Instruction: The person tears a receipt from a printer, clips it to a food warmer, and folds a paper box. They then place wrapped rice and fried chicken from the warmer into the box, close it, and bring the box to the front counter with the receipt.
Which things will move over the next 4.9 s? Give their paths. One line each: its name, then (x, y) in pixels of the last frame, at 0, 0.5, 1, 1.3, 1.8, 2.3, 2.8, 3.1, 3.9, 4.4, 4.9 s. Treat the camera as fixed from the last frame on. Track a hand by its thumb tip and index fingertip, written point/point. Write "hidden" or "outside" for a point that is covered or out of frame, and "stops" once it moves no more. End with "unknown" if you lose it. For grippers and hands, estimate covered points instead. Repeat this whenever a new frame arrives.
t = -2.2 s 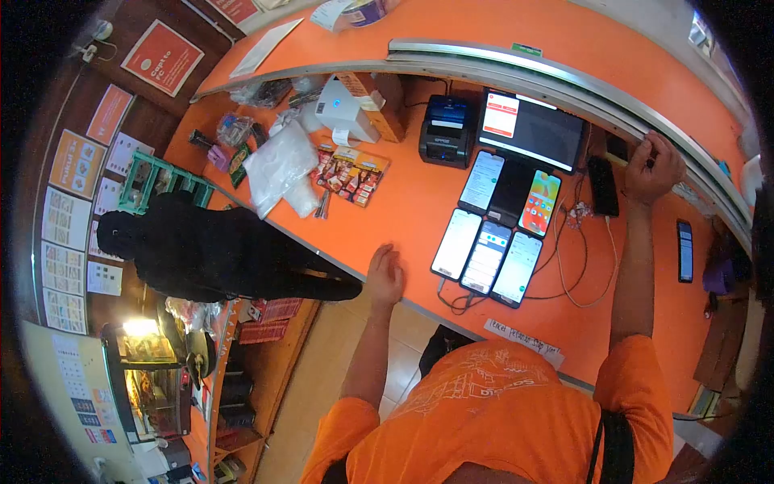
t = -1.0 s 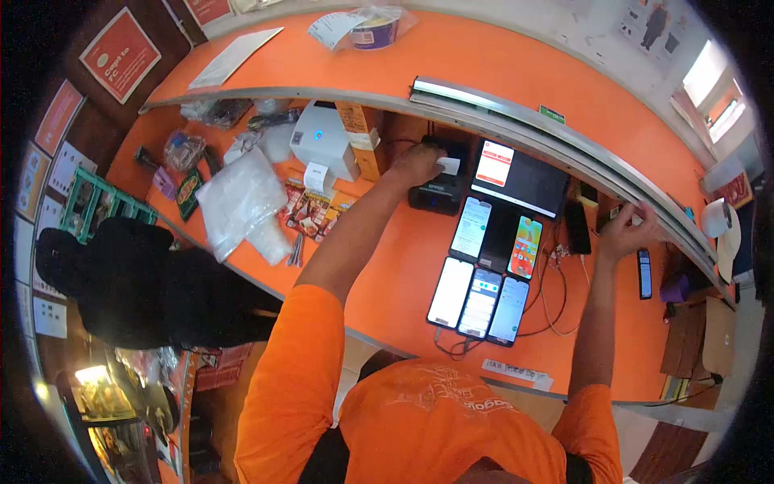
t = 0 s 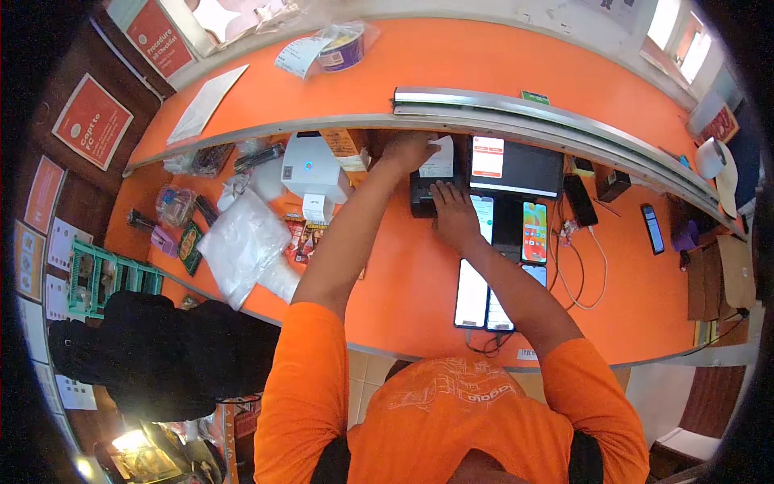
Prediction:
white printed receipt: (438, 157) (437, 158) (436, 164) (429, 186) (401, 393) outside outside outside hidden hidden hidden
left hand: (438, 145)/(436, 130) (436, 146)/(432, 133) (435, 159)/(429, 149) (406, 192)/(411, 187) (401, 402)/(393, 389) outside outside outside unknown
right hand: (439, 214)/(436, 182) (438, 215)/(436, 182) (439, 215)/(436, 182) (440, 216)/(436, 186) (421, 225)/(418, 194) outside outside outside outside stops

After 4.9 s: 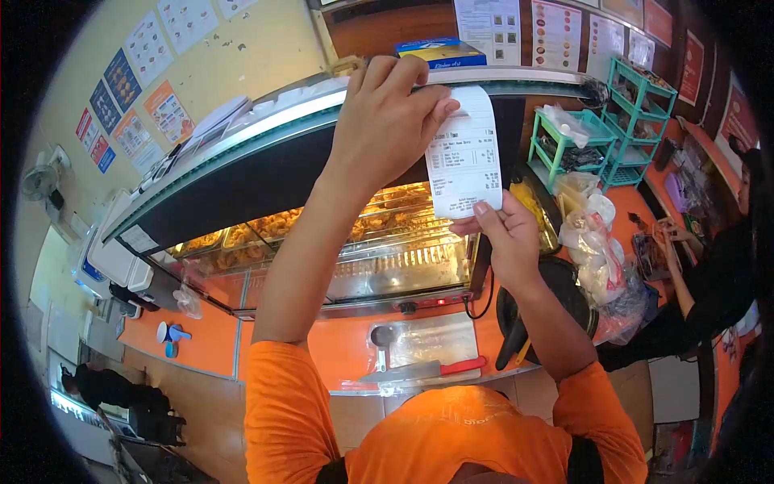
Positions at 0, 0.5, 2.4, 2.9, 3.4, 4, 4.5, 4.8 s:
left hand: (445, 103)/(442, 91) (369, 341)/(380, 330) outside outside unknown
right hand: (478, 201)/(463, 192) (475, 198)/(462, 193) outside unknown

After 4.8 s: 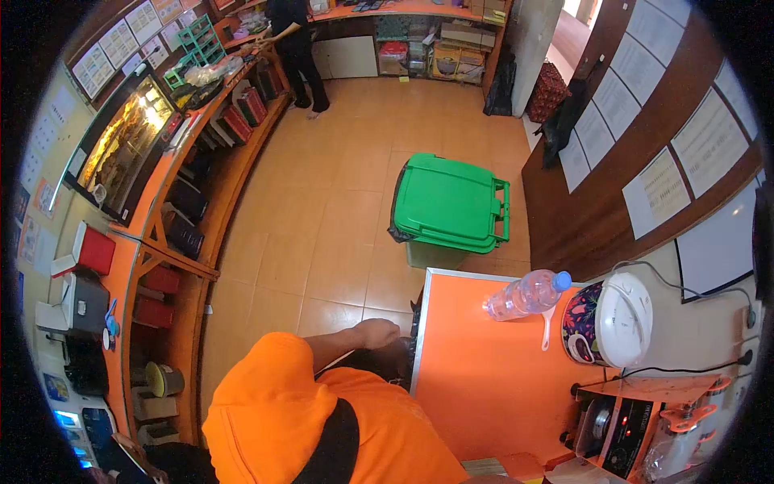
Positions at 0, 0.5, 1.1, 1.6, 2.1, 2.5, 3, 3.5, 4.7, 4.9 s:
left hand: (396, 335)/(393, 334) (394, 335)/(392, 333) (395, 334)/(393, 333) (396, 335)/(393, 334) (423, 349)/(421, 347) outside (554, 476)/(558, 478) outside (565, 479)/(566, 476) (565, 479)/(566, 475)
right hand: (586, 458)/(581, 457) outside outside outside outside outside (544, 482)/(546, 480) outside (552, 482)/outside (552, 479)/(548, 482)

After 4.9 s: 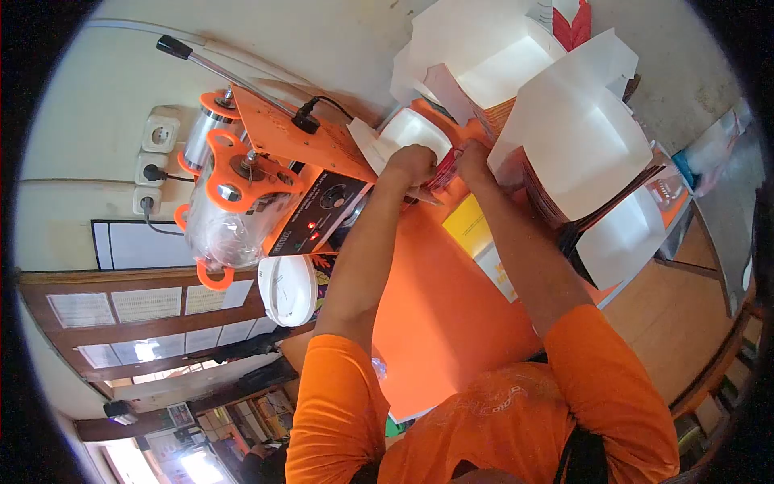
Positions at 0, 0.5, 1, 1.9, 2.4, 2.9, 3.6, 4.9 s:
red and white paper food box: (409, 143) (408, 138) (406, 138) (391, 223) (374, 429) outside outside outside
left hand: (428, 168)/(427, 167) (428, 161)/(427, 160) (428, 160)/(425, 159) (410, 316)/(406, 309) (395, 477)/(394, 472) outside outside outside
right hand: (455, 149)/(462, 146) (449, 160)/(458, 147) (451, 154)/(455, 148) (429, 133)/(427, 123) (364, 397)/(364, 383) outside outside outside

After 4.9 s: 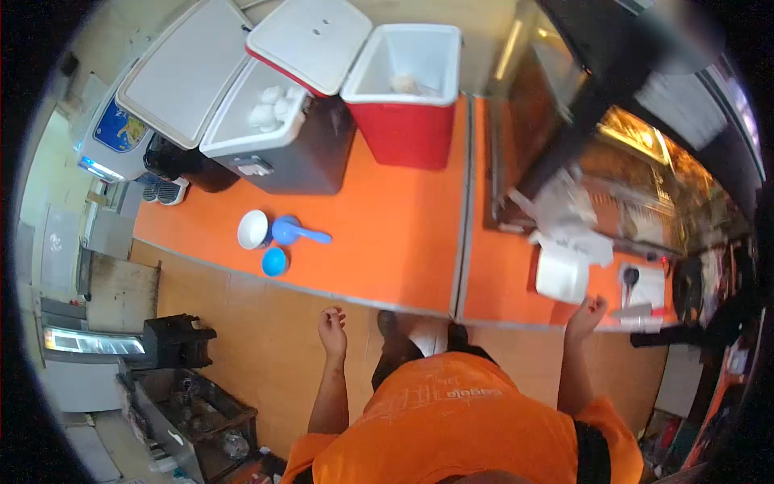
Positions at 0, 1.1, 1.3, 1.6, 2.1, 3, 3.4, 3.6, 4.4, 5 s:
red and white paper food box: (565, 266) (680, 329) (666, 302) (636, 304) (610, 295) (603, 307) (566, 294) (559, 293) (539, 275) (539, 275)
left hand: (333, 307)/(339, 305) (468, 333)/(481, 333) (566, 358)/(597, 357) (580, 335)/(613, 325) (573, 328)/(594, 318) (511, 347)/(523, 347) (525, 357)/(554, 338) (517, 340)/(538, 330) (318, 290)/(320, 282) (227, 241)/(221, 236)
right hand: (587, 289)/(591, 289) (661, 354)/(681, 351) (658, 362)/(688, 356) (629, 373)/(665, 356) (618, 380)/(654, 355) (610, 379)/(651, 360) (571, 341)/(591, 323) (565, 333)/(584, 318) (541, 315)/(533, 315) (254, 114)/(262, 111)

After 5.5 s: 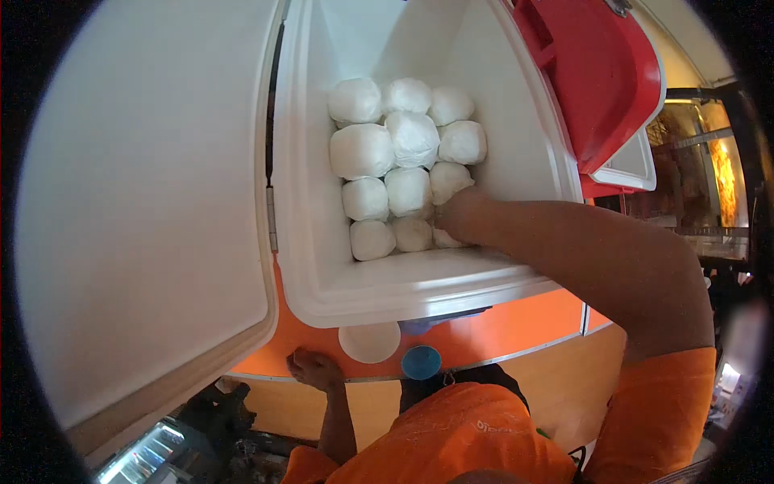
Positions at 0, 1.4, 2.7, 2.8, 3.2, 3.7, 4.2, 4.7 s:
paper-wrapped rice ball: (450, 234) (603, 329) (635, 290) stops
left hand: (311, 349)/(295, 347) (307, 376)/(302, 371) (645, 319)/(645, 318) (655, 318)/(655, 318) (673, 302)/(673, 301) (685, 263)/(685, 259) (673, 261)/(676, 247) (693, 263)/(692, 261)
right hand: (454, 227)/(449, 218) (627, 334)/(616, 315) (649, 297)/(653, 284) (658, 315)/(659, 304) (645, 353)/(643, 350) (669, 317)/(666, 313) (681, 292)/(678, 288) (695, 275)/(693, 274)

